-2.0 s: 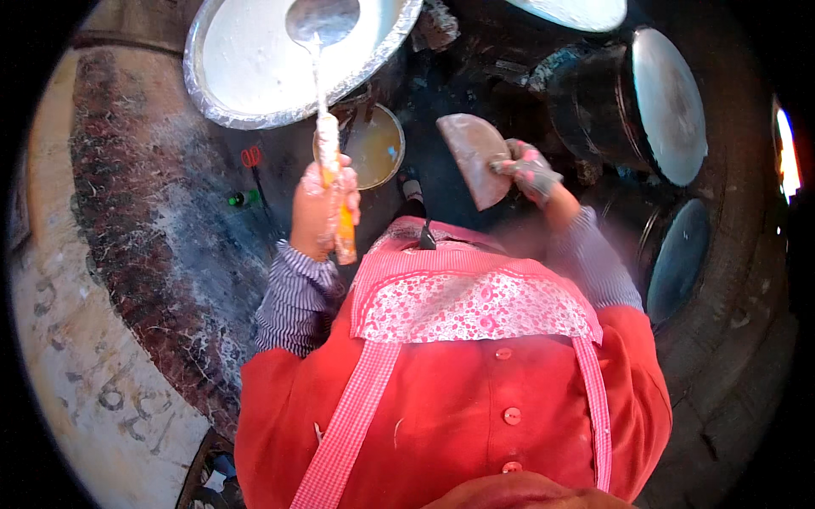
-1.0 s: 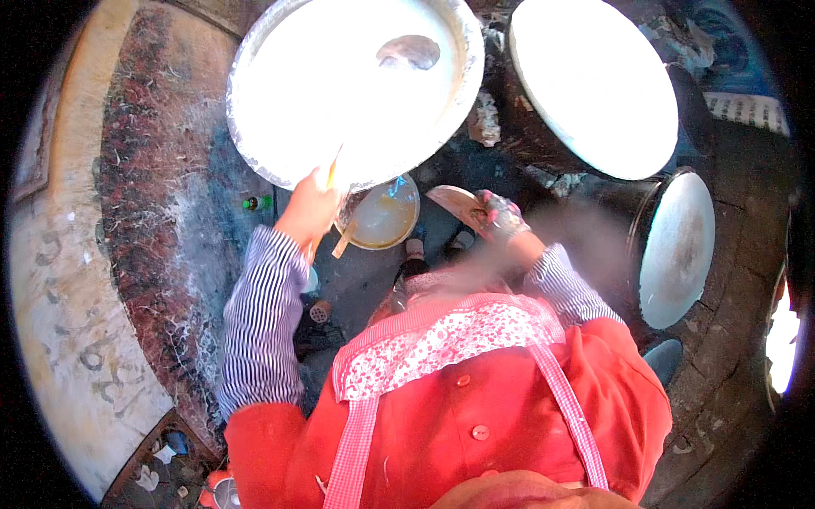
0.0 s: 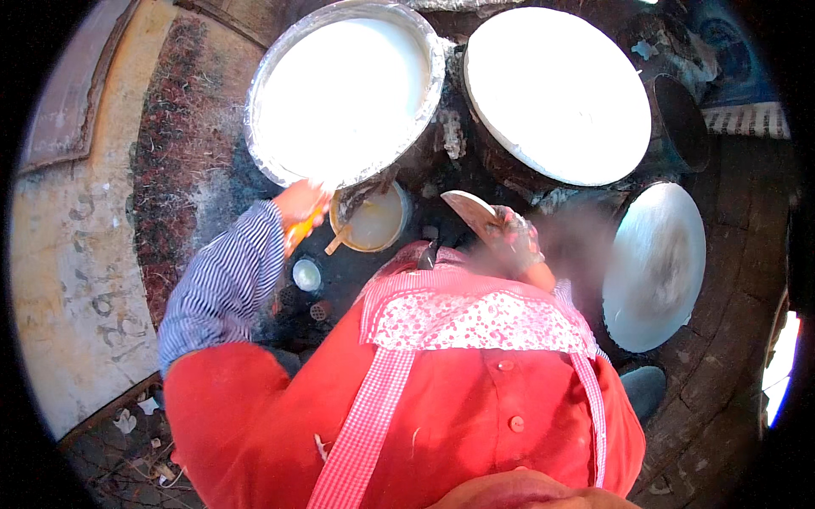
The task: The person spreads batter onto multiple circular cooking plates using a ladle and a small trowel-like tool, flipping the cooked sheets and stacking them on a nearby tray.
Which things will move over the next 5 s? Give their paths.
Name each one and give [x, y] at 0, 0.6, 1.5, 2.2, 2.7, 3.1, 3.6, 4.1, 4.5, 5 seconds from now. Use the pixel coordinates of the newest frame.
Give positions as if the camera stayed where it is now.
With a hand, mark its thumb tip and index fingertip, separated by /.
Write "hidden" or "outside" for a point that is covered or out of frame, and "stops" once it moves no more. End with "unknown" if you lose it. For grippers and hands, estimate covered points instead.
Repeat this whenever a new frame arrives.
metal ladle with orange handle: [340, 173] [340, 173] [148, 203] [328, 157] [276, 139] [251, 123] [328, 74] [666, 420] [645, 456] [666, 428]
half-moon wooden batter spreader: [475, 215] [420, 123] [189, 1] outside [495, 118] [504, 163] [566, 246] [576, 427] [554, 458] [582, 469]
left hand: [335, 194]/[331, 200] [330, 189]/[334, 199] [168, 263]/[185, 222] [311, 180]/[329, 181] [266, 168]/[290, 164] [241, 150]/[262, 145] [286, 118]/[312, 116] [657, 430]/[649, 411] [637, 451]/[636, 446] [670, 403]/[679, 411]
right hand: [492, 229]/[491, 211] [455, 128]/[439, 115] outside outside [511, 127]/[514, 105] [521, 174]/[525, 159] [570, 263]/[579, 246] [571, 434]/[579, 432] [547, 464]/[552, 472] [575, 480]/[572, 482]

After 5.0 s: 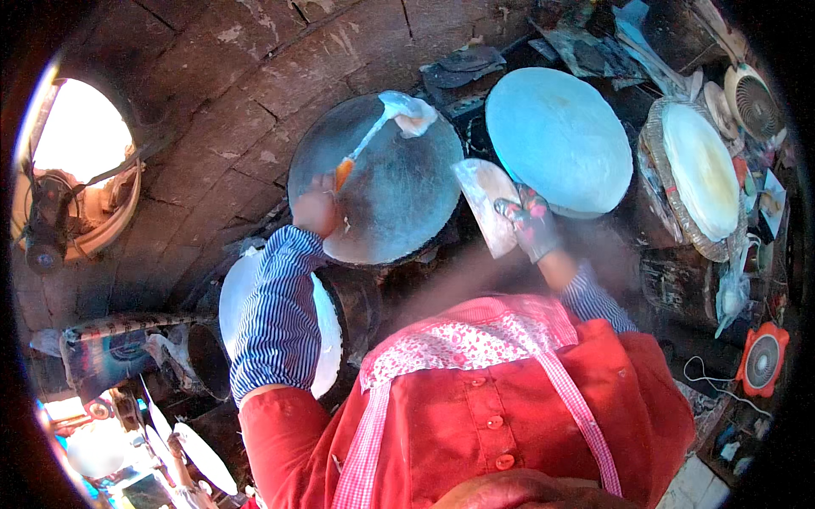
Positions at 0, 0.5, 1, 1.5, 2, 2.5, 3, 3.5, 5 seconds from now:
metal ladle with orange handle: [358, 151] [345, 144] [341, 149] [341, 150] [286, 186] [261, 204] [248, 297] [240, 358] [282, 398]
half-moon wooden batter spreader: [489, 202] [441, 126] [424, 114] [406, 111] [402, 103] [386, 99] [361, 100] [330, 98] [318, 168]
left hand: [341, 200]/[332, 170] [317, 182]/[318, 162] [331, 196]/[319, 166] [330, 199]/[320, 167] [304, 232]/[282, 205] [294, 242]/[260, 226] [292, 314]/[264, 304] [280, 359]/[261, 352] [325, 394]/[302, 394]
right hand: [505, 201]/[511, 179] [445, 123]/[455, 120] [428, 112]/[439, 107] [411, 104]/[424, 105] [394, 103]/[400, 102] [381, 96]/[392, 93] [343, 100]/[356, 95] [327, 101]/[334, 92] [338, 173]/[323, 160]

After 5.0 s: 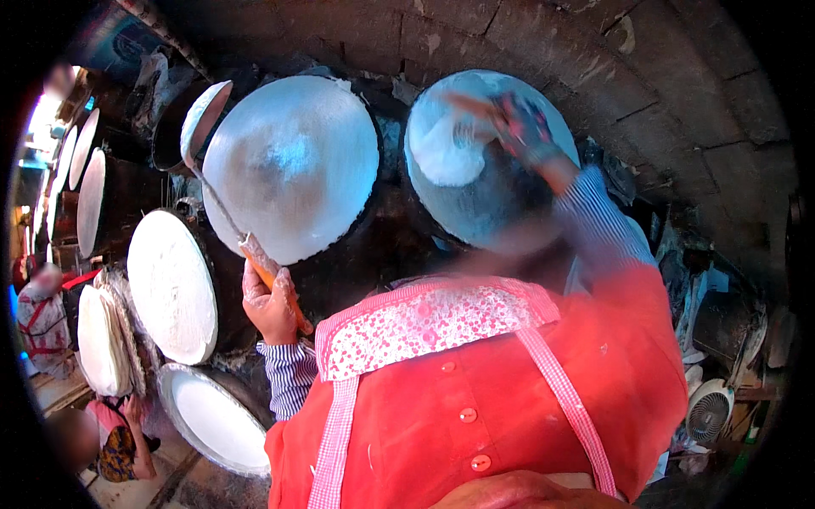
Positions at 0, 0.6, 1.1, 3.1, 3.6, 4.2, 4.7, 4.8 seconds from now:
metal ladle with orange handle: [238, 233] [265, 264] [282, 265] [332, 269] [339, 272] [346, 270] [320, 213] [317, 203]
half-moon wooden batter spreader: [479, 109] [508, 180] [472, 183] [554, 181] [531, 194] [528, 109] [548, 169] [526, 164]
left hand: [283, 270]/[260, 248] [311, 302]/[282, 278] [325, 305]/[296, 281] [356, 321]/[340, 289] [370, 324]/[347, 294] [378, 325]/[353, 295] [340, 267]/[326, 234] [332, 255]/[321, 224]
right hand: [487, 131]/[487, 109] [530, 165]/[514, 153] [498, 165]/[487, 160] [555, 184]/[563, 171] [543, 202]/[548, 180] [542, 108]/[541, 91] [546, 170]/[556, 162] [530, 159]/[537, 154]

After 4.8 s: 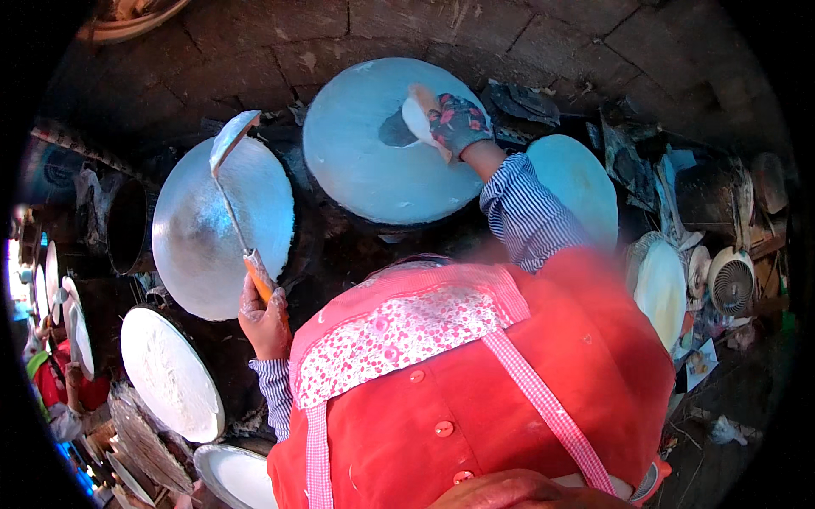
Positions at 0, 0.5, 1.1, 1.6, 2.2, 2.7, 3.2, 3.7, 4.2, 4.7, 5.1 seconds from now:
metal ladle with orange handle: [246, 249] [231, 234] [229, 248] [269, 239] [339, 198] [340, 177] [212, 391] [287, 459] [296, 469] outside outside
half-moon wooden batter spreader: [432, 120] [461, 127] [400, 122] [393, 141] [391, 112] [396, 29] [375, 118] [219, 372] [259, 441] outside outside
left hand: [279, 291]/[258, 266] [256, 279]/[242, 254] [261, 291]/[242, 268] [301, 289]/[279, 262] [351, 241]/[353, 228] [318, 213]/[350, 205] [262, 422]/[253, 385] [297, 454]/[299, 455] [307, 473]/[309, 466] outside outside
right hand: [433, 113]/[440, 104] [458, 129]/[467, 119] [402, 123]/[406, 107] [420, 132]/[412, 122] [395, 103]/[414, 98] [416, 52]/[415, 37] [398, 126]/[395, 105] [227, 354]/[214, 363] [252, 441]/[251, 439] outside outside

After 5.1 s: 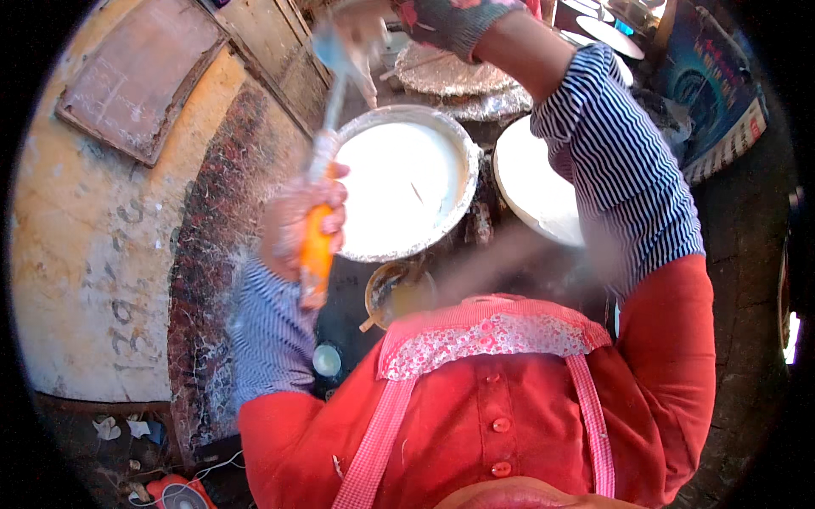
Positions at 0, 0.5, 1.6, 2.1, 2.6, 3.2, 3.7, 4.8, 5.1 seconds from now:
metal ladle with orange handle: [327, 137] [350, 176] [665, 244] [703, 248] [710, 257] [703, 221] [706, 223] [694, 182] [674, 164]
half-moon wooden batter spreader: [363, 19] [485, 180] [625, 352] [734, 282] [746, 293] [704, 316] [716, 291] [721, 280] [715, 247]
left hand: [330, 184]/[342, 174] [346, 202]/[363, 200] [644, 246]/[641, 253] [696, 261]/[694, 259] [694, 263]/[701, 252] [682, 207]/[698, 207] [686, 208]/[701, 210] [672, 192]/[689, 176] [661, 191]/[669, 166]
right hand: [405, 7]/outside [496, 181]/[498, 169] [630, 363]/[633, 354] [733, 298]/[737, 293] [746, 297]/[750, 297] [709, 318]/[709, 328] [712, 294]/[715, 304] [727, 277]/[726, 285] [719, 245]/[720, 248]

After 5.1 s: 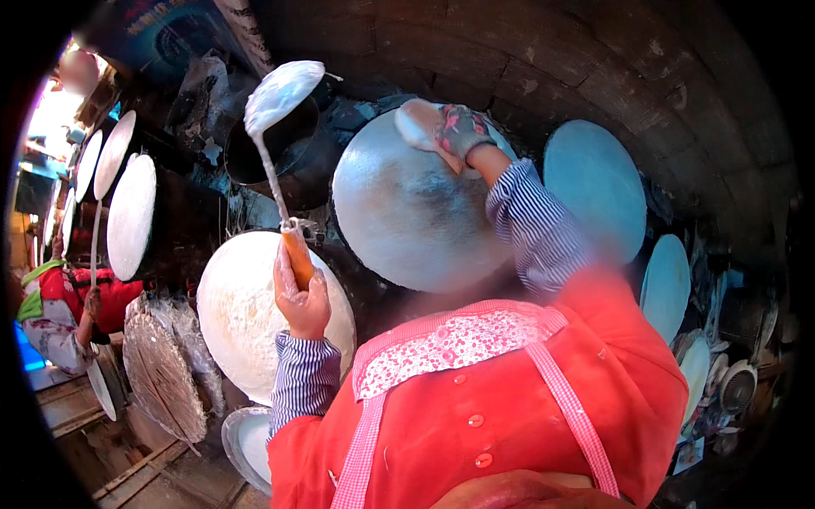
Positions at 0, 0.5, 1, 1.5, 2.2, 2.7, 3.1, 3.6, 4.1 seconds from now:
metal ladle with orange handle: [285, 219] [238, 300] [234, 314] [238, 326] [261, 368] [296, 413] [313, 434] [332, 442] [349, 453]
half-moon wooden batter spreader: [434, 132] [400, 159] [418, 102] [379, 193] [382, 221] [396, 267] [372, 255] [470, 287] [443, 306]
left hand: [313, 271]/[283, 242] [285, 332]/[264, 309] [279, 339]/[257, 316] [278, 346]/[258, 327] [313, 382]/[286, 367] [345, 416]/[317, 404] [360, 432]/[331, 421] [376, 437]/[349, 428] [392, 445]/[366, 437]
right hand: [436, 128]/[442, 118] [408, 155]/[413, 136] [417, 114]/[424, 101] [398, 186]/[402, 171] [409, 207]/[400, 202] [428, 248]/[410, 250] [399, 240]/[381, 237] [494, 261]/[476, 269] [457, 280]/[439, 291]

